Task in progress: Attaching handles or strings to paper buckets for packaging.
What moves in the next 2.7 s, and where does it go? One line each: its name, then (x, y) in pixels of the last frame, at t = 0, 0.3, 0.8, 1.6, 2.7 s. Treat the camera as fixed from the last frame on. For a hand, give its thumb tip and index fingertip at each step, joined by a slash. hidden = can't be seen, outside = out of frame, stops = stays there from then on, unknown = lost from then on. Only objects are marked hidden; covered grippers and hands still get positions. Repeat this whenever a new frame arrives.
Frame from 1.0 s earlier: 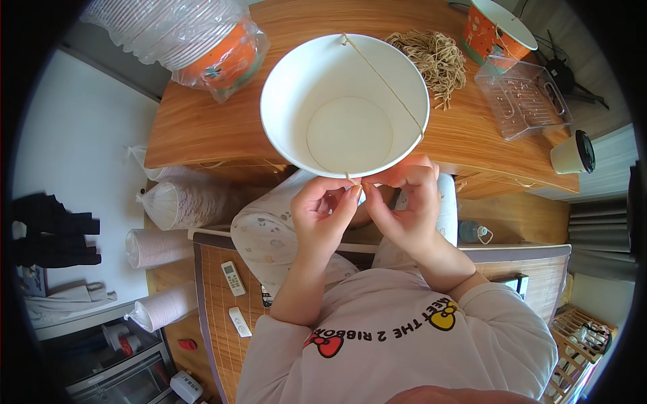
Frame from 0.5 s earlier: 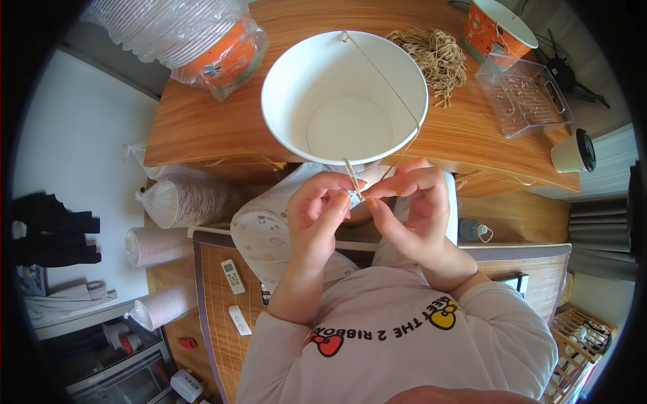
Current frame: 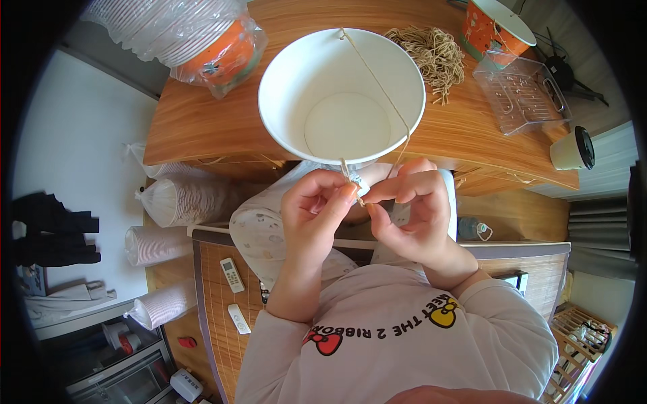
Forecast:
left hand: (347, 190)/(348, 187) (339, 191)/(343, 182) (357, 202)/(353, 189) (363, 195)/(365, 185) (332, 182)/(341, 193)
right hand: (372, 208)/(387, 192) (370, 208)/(384, 193) (367, 206)/(380, 192) (374, 204)/(391, 193) (403, 197)/(416, 193)

